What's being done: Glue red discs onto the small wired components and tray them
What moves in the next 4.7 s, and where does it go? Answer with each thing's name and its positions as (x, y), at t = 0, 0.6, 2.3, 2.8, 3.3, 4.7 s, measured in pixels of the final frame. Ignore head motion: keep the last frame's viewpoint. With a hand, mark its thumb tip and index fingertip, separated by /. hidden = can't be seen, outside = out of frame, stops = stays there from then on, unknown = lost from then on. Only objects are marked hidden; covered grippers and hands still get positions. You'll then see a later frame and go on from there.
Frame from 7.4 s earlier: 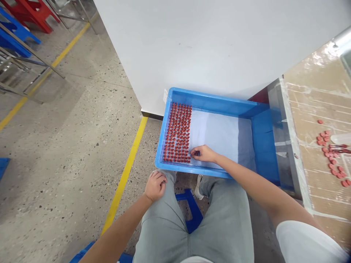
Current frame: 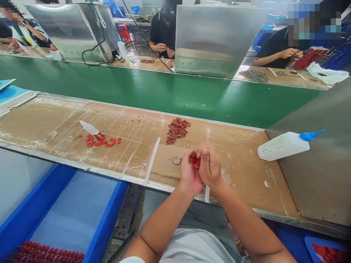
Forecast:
handful of red discs: (196, 162) (218, 173) hidden (209, 180) (181, 179) (183, 185)
left hand: (194, 151)/(197, 154) (212, 162)/(217, 165) unknown
right hand: (205, 151)/(199, 158) (229, 159)/(224, 154) unknown

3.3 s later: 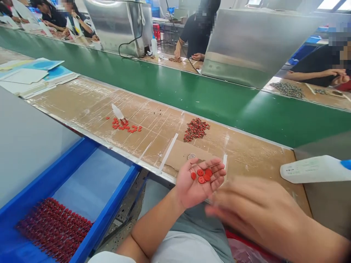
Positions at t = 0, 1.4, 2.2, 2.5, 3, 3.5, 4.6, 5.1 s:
handful of red discs: (202, 175) (203, 182) hidden hidden (173, 161) hidden hidden hidden
red disc: hidden (212, 170) (198, 172) (199, 170) (173, 150) (176, 150) stops
small red wired component: hidden hidden hidden hidden hidden (213, 130) (207, 148) (208, 153)
left hand: (201, 159)/(215, 161) (206, 170)/(211, 164) (196, 171)/(198, 166) (197, 172)/(197, 165) (172, 151)/(173, 149) (175, 151)/(174, 148) (178, 152)/(177, 148) (178, 152)/(177, 147)

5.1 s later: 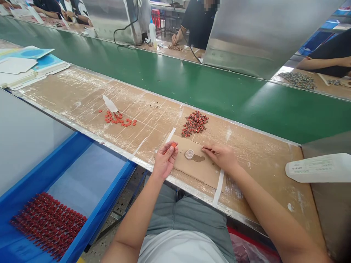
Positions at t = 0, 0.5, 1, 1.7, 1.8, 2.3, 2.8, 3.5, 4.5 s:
red disc: (174, 145) (173, 145) (173, 145) (173, 146) (172, 147) (190, 163) (190, 166) (190, 167) (199, 168)
small red wired component: (207, 149) (199, 148) (194, 151) (198, 149) (197, 147) (199, 163) (198, 165) (197, 168) (206, 169)
left hand: (173, 148)/(172, 143) (173, 147)/(173, 143) (173, 146)/(173, 143) (173, 148)/(173, 144) (173, 149)/(173, 145) (188, 164)/(191, 159) (189, 166)/(191, 161) (190, 168)/(191, 163) (198, 172)/(196, 167)
right hand: (205, 149)/(203, 148) (197, 150)/(196, 146) (195, 153)/(193, 149) (197, 151)/(196, 147) (199, 150)/(199, 144) (200, 166)/(204, 160) (199, 169)/(203, 164) (198, 172)/(200, 165) (202, 172)/(207, 167)

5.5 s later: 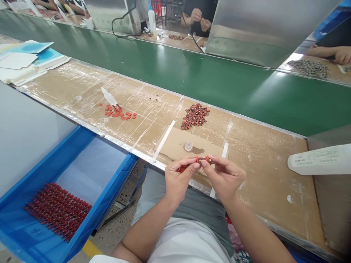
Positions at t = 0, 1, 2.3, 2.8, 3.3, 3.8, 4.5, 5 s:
handful of red discs: (183, 169) (183, 169) (191, 169) (189, 174) (181, 170) (173, 165) (169, 165) (165, 166)
red disc: (197, 160) (199, 161) (243, 154) stops
small red wired component: (205, 159) (208, 161) (247, 153) stops
red disc: hidden hidden hidden (187, 169) (196, 172) (175, 156) (170, 156) (167, 157)
left hand: (199, 164)/(197, 160) (201, 165)/(198, 160) (187, 153)/(202, 151) (185, 157)/(200, 157) (194, 171)/(198, 165) (172, 155)/(174, 151) (167, 156)/(168, 152) (165, 157)/(165, 153)
right hand: (202, 164)/(207, 157) (205, 165)/(211, 161) (208, 183)/(208, 175) (191, 180)/(189, 175) (198, 171)/(199, 169) (201, 116)/(202, 112) (196, 117)/(192, 113) (187, 121)/(185, 119)

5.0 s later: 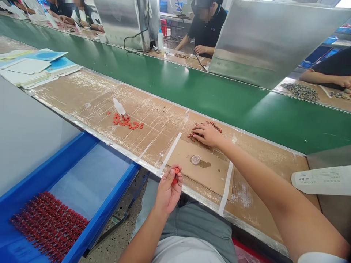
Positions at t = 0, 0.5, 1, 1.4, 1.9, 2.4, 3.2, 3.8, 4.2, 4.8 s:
red disc: (177, 170) (178, 169) (179, 171) (183, 172) (184, 171) (185, 159) (184, 160) (188, 162) (197, 172) (197, 173)
small red wired component: hidden (196, 137) (198, 140) (203, 149) (208, 153) (208, 149) (201, 156) (208, 154) (208, 173) (204, 174)
left hand: (174, 170)/(175, 166) (176, 170)/(177, 164) (177, 172)/(178, 166) (181, 172)/(182, 167) (181, 172)/(183, 166) (183, 161)/(184, 155) (184, 162)/(184, 156) (186, 163)/(187, 160) (196, 174)/(197, 168) (196, 174)/(197, 169)
right hand: (194, 134)/(191, 131) (193, 140)/(191, 137) (198, 141)/(196, 142) (205, 151)/(203, 153) (205, 153)/(202, 152) (209, 152)/(209, 147) (201, 158)/(199, 154) (208, 158)/(210, 151) (208, 180)/(211, 173) (205, 181)/(208, 174)

